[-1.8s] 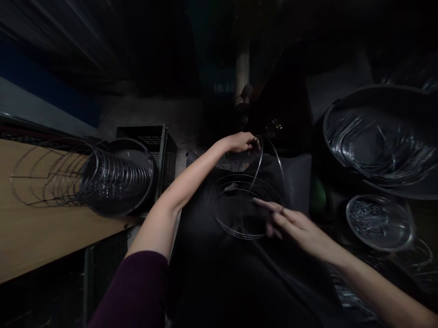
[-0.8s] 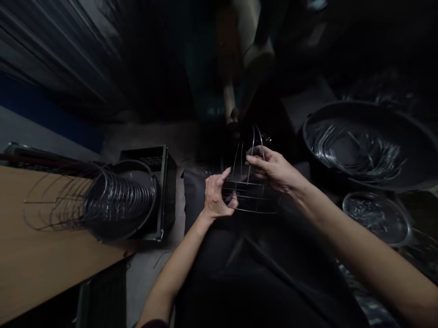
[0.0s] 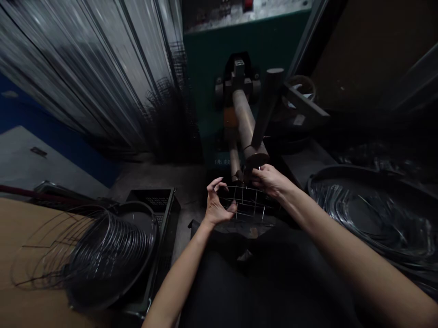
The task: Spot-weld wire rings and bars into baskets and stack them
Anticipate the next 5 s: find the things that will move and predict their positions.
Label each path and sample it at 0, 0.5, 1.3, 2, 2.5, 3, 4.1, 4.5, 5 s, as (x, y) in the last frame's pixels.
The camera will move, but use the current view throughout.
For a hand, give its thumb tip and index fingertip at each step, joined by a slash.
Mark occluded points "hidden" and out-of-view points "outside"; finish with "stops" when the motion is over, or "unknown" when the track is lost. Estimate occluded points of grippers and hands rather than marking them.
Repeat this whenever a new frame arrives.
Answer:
round wire basket: (248, 204) (244, 197) (241, 203) (243, 206) (244, 208) (278, 253) outside outside outside
U-shaped wire handle: (255, 182) (254, 186) (246, 185) (254, 180) (259, 177) (279, 212) (286, 273) (290, 275) (264, 241)
left hand: (233, 203)/(223, 182) (231, 196)/(222, 173) (226, 196)/(219, 188) unknown

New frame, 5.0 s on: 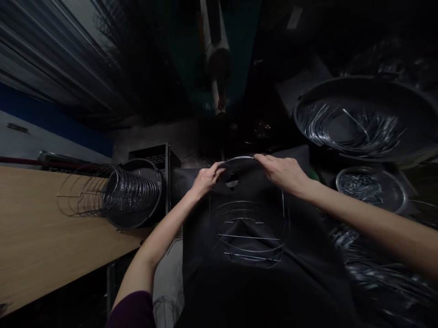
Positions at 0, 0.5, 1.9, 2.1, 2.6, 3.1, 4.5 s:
round wire basket: (249, 228) (250, 227) (241, 192) (241, 194) (236, 193) (240, 192) (224, 151)
U-shaped wire handle: (241, 158) (240, 153) (219, 109) (220, 110) (218, 110) (221, 109) (245, 103)
left hand: (223, 169)/(225, 161) (228, 161)/(233, 153) (210, 113)/(213, 114) (211, 113)/(212, 115) (206, 114)/(207, 119) (209, 113)/(209, 120) (191, 147)/(197, 151)
right hand: (265, 164)/(255, 157) (261, 159)/(246, 150) (241, 111)/(230, 109) (239, 112)/(231, 111) (228, 110)/(232, 113) (229, 108)/(235, 115) (364, 185)/(367, 183)

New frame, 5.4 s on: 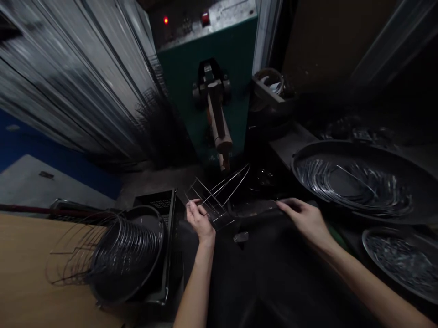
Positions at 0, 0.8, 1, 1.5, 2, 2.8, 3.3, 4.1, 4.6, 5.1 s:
round wire basket: (212, 202) (209, 198) (208, 198) (206, 197) (209, 195) (223, 208) (231, 217) (218, 205) (209, 201) (208, 201)
U-shaped wire handle: (237, 179) (237, 172) (235, 173) (232, 171) (231, 169) (242, 180) (249, 185) (247, 184) (237, 178) (233, 176)
small metal clip: (275, 202) (232, 176) (232, 176) (229, 173) hidden hidden hidden hidden hidden hidden
small metal clip: hidden hidden hidden hidden hidden hidden hidden hidden (398, 245) (270, 194)
left hand: (190, 201)/(199, 202) (188, 194)/(196, 197) (188, 193)/(196, 196) (187, 190)/(195, 193) (185, 188)/(193, 190) (218, 241)/(218, 232) (206, 209)/(210, 212) (197, 204)/(204, 203) (189, 198)/(197, 199) (187, 197)/(196, 197)
right hand: (279, 204)/(279, 207) (233, 179)/(239, 178) (232, 178)/(241, 179) (228, 174)/(238, 178) (239, 178)/(244, 181) (234, 206)/(234, 211) (336, 237)/(328, 232) unknown

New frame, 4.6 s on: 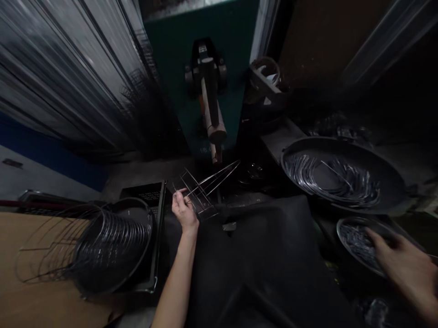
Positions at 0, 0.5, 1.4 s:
small metal clip: (365, 230) (258, 186) (220, 167)
right hand: (357, 226)/(367, 235) (263, 188)/(263, 190) (221, 168)/(229, 170)

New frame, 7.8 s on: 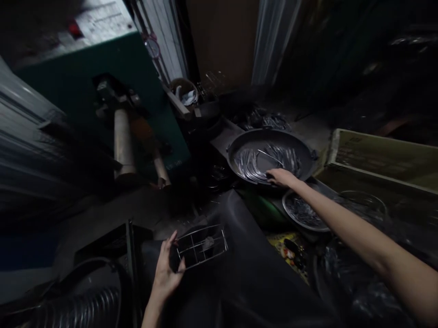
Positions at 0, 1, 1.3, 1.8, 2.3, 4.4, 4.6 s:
round wire basket: (201, 246) (175, 274) (175, 274) (175, 239) (166, 215) (166, 209) (166, 209)
U-shaped wire handle: hidden (167, 218) (165, 228) (163, 199) (156, 195) (157, 182) (157, 182)
left hand: (183, 254)/(176, 232) (180, 246)/(195, 242) (178, 267)/(180, 246) (178, 237)/(151, 219) (167, 218)/(137, 205) (200, 252)/(197, 236) (241, 231)/(234, 206)
right hand: (267, 178)/(265, 174) (169, 223)/(175, 228) (162, 224)/(170, 226) (161, 191)/(164, 188) (149, 180)/(159, 178) (267, 173)/(269, 176) (268, 152)/(268, 154)

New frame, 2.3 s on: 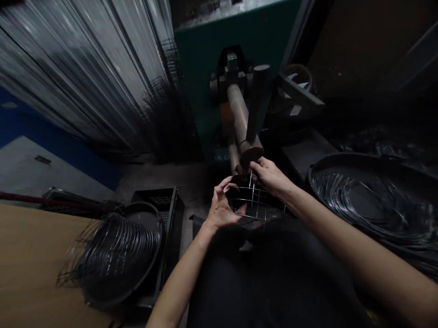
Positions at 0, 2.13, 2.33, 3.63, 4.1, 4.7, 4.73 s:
round wire basket: (255, 204) (250, 198) (250, 198) (244, 199) (238, 197) stops
U-shaped wire handle: (251, 179) (259, 167) (259, 167) hidden hidden hidden hidden
U-shaped wire handle: hidden hidden outside (254, 179) (246, 174) stops
left hand: (245, 206)/(228, 180) (273, 260)/(272, 241) (370, 279)/(362, 241) (227, 196)/(220, 185) (223, 193)/(217, 182) (223, 189)/(214, 175) (223, 189)/(213, 174)
right hand: (243, 161)/(249, 163) (385, 217)/(387, 222) outside (247, 157)/(250, 158) (242, 151)/(245, 155) (239, 152)/(243, 155) (239, 152)/(243, 154)

